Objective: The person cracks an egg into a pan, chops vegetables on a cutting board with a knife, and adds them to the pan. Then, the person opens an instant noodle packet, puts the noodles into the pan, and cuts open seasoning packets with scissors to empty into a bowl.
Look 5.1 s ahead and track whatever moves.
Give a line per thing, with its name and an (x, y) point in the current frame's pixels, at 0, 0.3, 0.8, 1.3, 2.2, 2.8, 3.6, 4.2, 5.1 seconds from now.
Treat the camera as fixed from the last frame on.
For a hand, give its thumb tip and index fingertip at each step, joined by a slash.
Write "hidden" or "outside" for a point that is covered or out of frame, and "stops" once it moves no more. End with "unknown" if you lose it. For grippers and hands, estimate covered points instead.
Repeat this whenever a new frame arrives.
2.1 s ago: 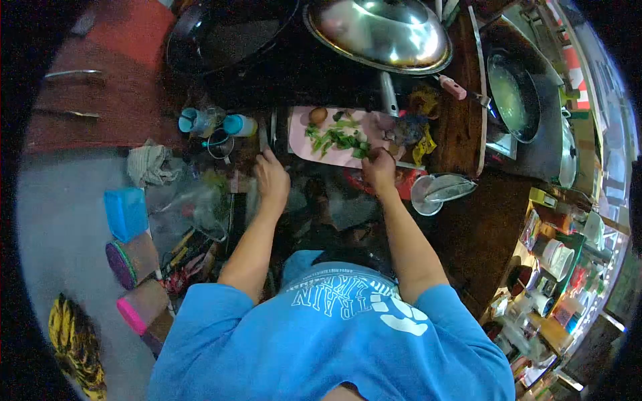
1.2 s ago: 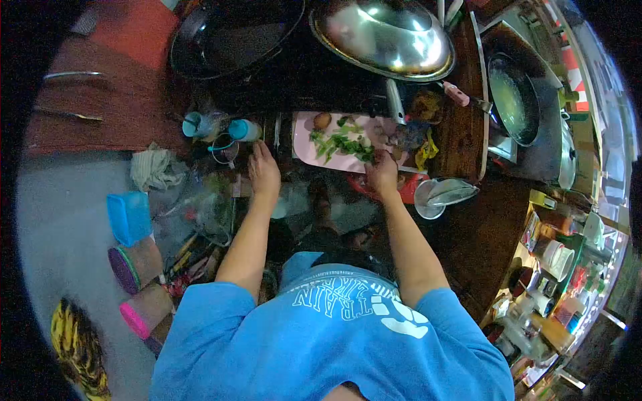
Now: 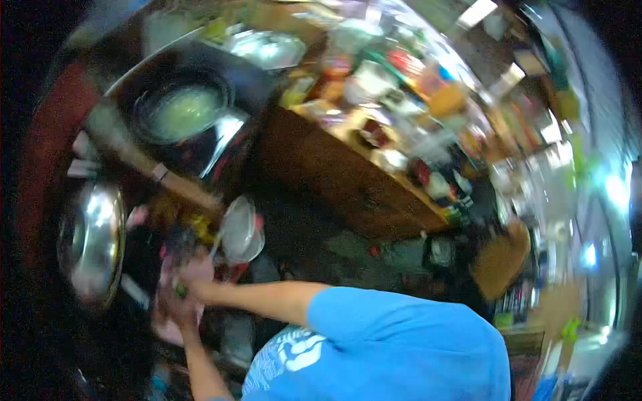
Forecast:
chopped leafy greens: (181, 291) (175, 292) (172, 282) (169, 292) (163, 313) (145, 303) (178, 116) (178, 122) (178, 122)
left hand: (192, 287)/(173, 278) (189, 296)/(167, 285) (187, 297)/(169, 286) (187, 295)/(174, 291) (147, 307)/(149, 308) (138, 276)/(140, 274) (172, 106)/(165, 102) (167, 125)/(157, 114) (181, 313)/(171, 315)
right hand: (190, 280)/(189, 278) (177, 293)/(175, 293) (175, 286)/(174, 288) (174, 288)/(179, 284) (178, 288)/(179, 295) (302, 259)/(289, 268) (386, 174)/(379, 179) (331, 173)/(323, 178) (257, 292)/(255, 291)

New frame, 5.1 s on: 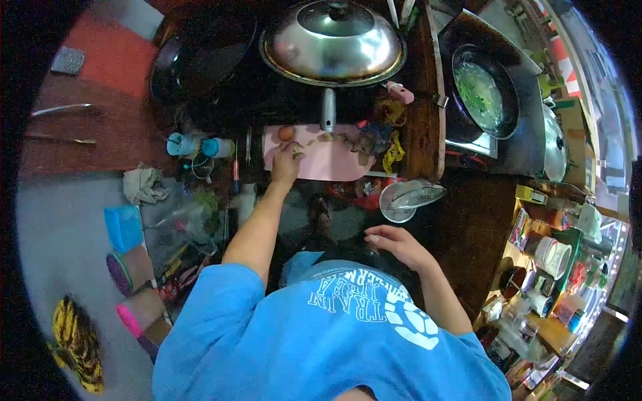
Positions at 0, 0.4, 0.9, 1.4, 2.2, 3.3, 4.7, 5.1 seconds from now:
left hand: (303, 156)/(297, 145) (313, 143)/(308, 136) (307, 150)/(304, 147) (411, 152)/(409, 145) (330, 172)/(324, 165) (322, 146)/(311, 132) (322, 152)/(314, 137) (292, 177)/(290, 163)
right hand: (373, 238)/(368, 233) (339, 209)/(337, 207) (351, 223)/(348, 221) (407, 257)/(399, 248) (428, 268)/(420, 261) (327, 184)/(321, 184) (333, 187)/(329, 187) (331, 173)/(323, 175)

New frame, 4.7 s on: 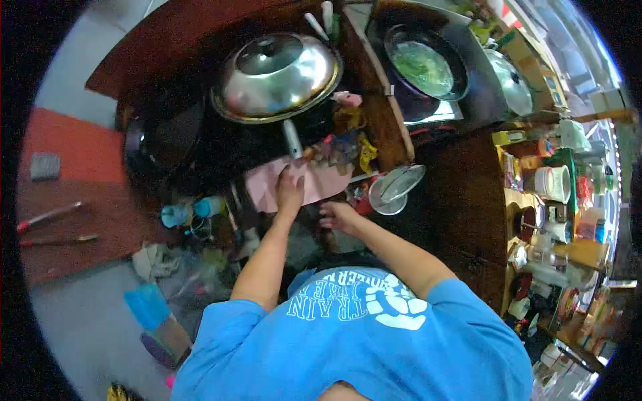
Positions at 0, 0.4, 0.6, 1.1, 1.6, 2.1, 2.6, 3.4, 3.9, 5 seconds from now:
long metal tongs: hidden hidden hidden hidden hidden hidden hidden hidden (506, 81) (461, 79)
left hand: (303, 178)/(290, 166) (284, 210)/(277, 198) (228, 231)/(219, 215) (250, 216)/(252, 192) (113, 207)/(113, 186) (52, 179)/(50, 165) (407, 116)/(403, 98) (455, 80)/(438, 69) (502, 124)/(488, 125) (456, 90)/(451, 84)
right hand: (324, 205)/(320, 206) (317, 193)/(311, 198) (315, 211)/(310, 214) (346, 243)/(338, 237) (368, 245)/(357, 237) (337, 252)/(329, 243) (408, 257)/(393, 248) (511, 237)/(501, 235) (499, 218)/(485, 214) (511, 180)/(502, 180)

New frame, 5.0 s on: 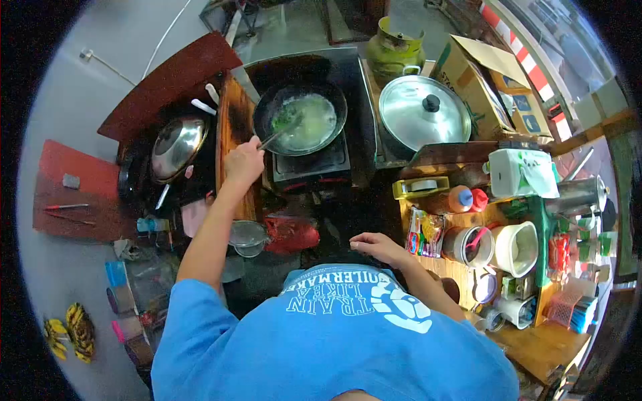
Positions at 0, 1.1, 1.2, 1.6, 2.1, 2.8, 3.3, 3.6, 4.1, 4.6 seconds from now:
long metal tongs: (275, 135) (293, 153) (294, 151) (298, 144) (296, 140) (260, 172) (166, 244) (190, 229) (195, 219) (195, 219)
left hand: (260, 151)/(255, 146) (282, 161)/(283, 158) (284, 160)/(285, 156) (288, 154)/(288, 150) (285, 150)/(286, 147) (244, 199)/(244, 188) (149, 271)/(145, 264) (165, 250)/(166, 245) (174, 236)/(173, 231) (158, 266)/(157, 264)
right hand: (353, 245)/(350, 244) (361, 234)/(356, 232) (361, 234)/(356, 233) (364, 235)/(359, 235) (363, 238)/(359, 238) (295, 236)/(297, 237) (246, 285)/(254, 295) (241, 301)/(251, 310) (237, 299)/(248, 304) (210, 212)/(215, 206)

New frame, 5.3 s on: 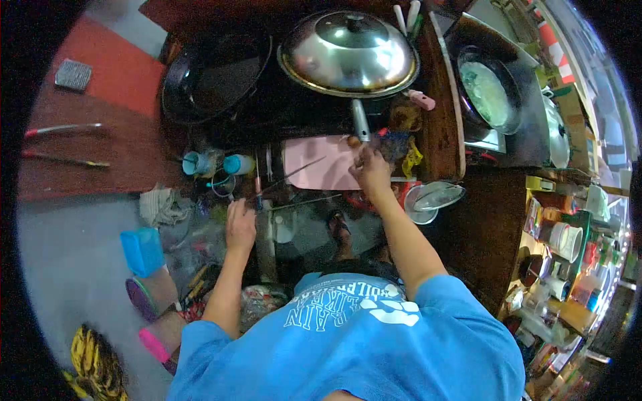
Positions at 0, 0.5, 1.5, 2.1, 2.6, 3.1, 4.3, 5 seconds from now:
colorful instant noodle packet: (534, 219) (534, 219) (534, 219) (534, 219) (534, 219) (536, 222) (560, 113) (560, 114)
left hand: (250, 214)/(247, 203) (269, 184)/(266, 179) (373, 147)/(373, 136) (370, 165)/(364, 147) (517, 246)/(521, 239) (538, 238)/(548, 215) (574, 104)/(564, 101) (574, 116)/(569, 107)
right hand: (358, 165)/(366, 160) (500, 132)/(507, 133) (443, 279)/(443, 279) (456, 293)/(457, 292) (517, 282)/(516, 280) (518, 268)/(516, 262) (578, 134)/(568, 119) (577, 131)/(566, 117)

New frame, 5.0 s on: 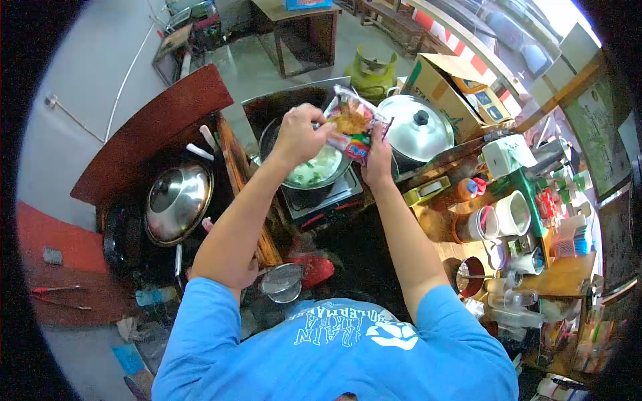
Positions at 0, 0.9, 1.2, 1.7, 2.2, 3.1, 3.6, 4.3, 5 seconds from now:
colorful instant noodle packet: (354, 124) (337, 113) (329, 119) (322, 125) (315, 126) (309, 112) (312, 116) (338, 121) (290, 135)
block of dry yellow noodles: hidden hidden hidden hidden hidden (291, 113) (304, 117) (294, 146) (291, 167)
left hand: (332, 126)/(321, 123) (314, 111)/(319, 105) (302, 116)/(306, 116) (296, 123)/(298, 122) (296, 120)/(293, 122) (283, 111)/(281, 115) (289, 114)/(290, 116) (285, 141)/(282, 137) (272, 145)/(266, 129)
right hand: (381, 124)/(364, 120) (364, 99)/(349, 102) (359, 103)/(347, 115) (349, 105)/(349, 116) (336, 104)/(347, 102) (341, 121)/(340, 125) (341, 106)/(329, 110) (359, 110)/(358, 110) (295, 123)/(294, 117)

